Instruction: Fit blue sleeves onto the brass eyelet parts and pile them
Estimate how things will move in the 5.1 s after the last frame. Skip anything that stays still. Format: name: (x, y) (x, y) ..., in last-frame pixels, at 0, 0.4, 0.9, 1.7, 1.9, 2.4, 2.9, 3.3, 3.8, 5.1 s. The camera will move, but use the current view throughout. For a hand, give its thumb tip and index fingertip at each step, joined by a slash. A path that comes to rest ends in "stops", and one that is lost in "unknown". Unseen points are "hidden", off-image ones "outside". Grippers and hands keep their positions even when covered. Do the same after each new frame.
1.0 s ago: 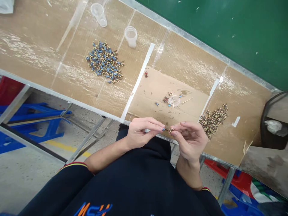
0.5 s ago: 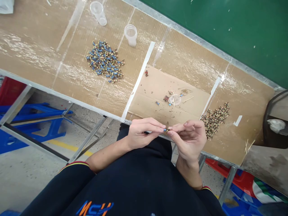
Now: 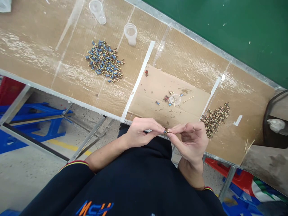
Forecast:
brass eyelet part: (167, 130) (167, 131) (168, 136) (168, 135) (168, 133) (171, 132) (171, 129) (170, 130) (163, 138) (173, 132)
left hand: (163, 131)/(165, 135) (163, 132)/(163, 137) (163, 135)/(165, 140) (163, 134)/(165, 141) (164, 133)/(165, 140) (166, 132)/(167, 137) (169, 135)/(169, 129) (166, 132)/(168, 132) (167, 138)/(166, 142) (166, 134)/(164, 135)
right hand: (167, 133)/(183, 132) (167, 134)/(180, 137) (167, 136)/(185, 139) (168, 136)/(182, 140) (167, 134)/(183, 137) (168, 134)/(178, 126) (169, 130)/(168, 130) (168, 131)/(167, 132) (162, 136)/(162, 140) (172, 132)/(172, 131)

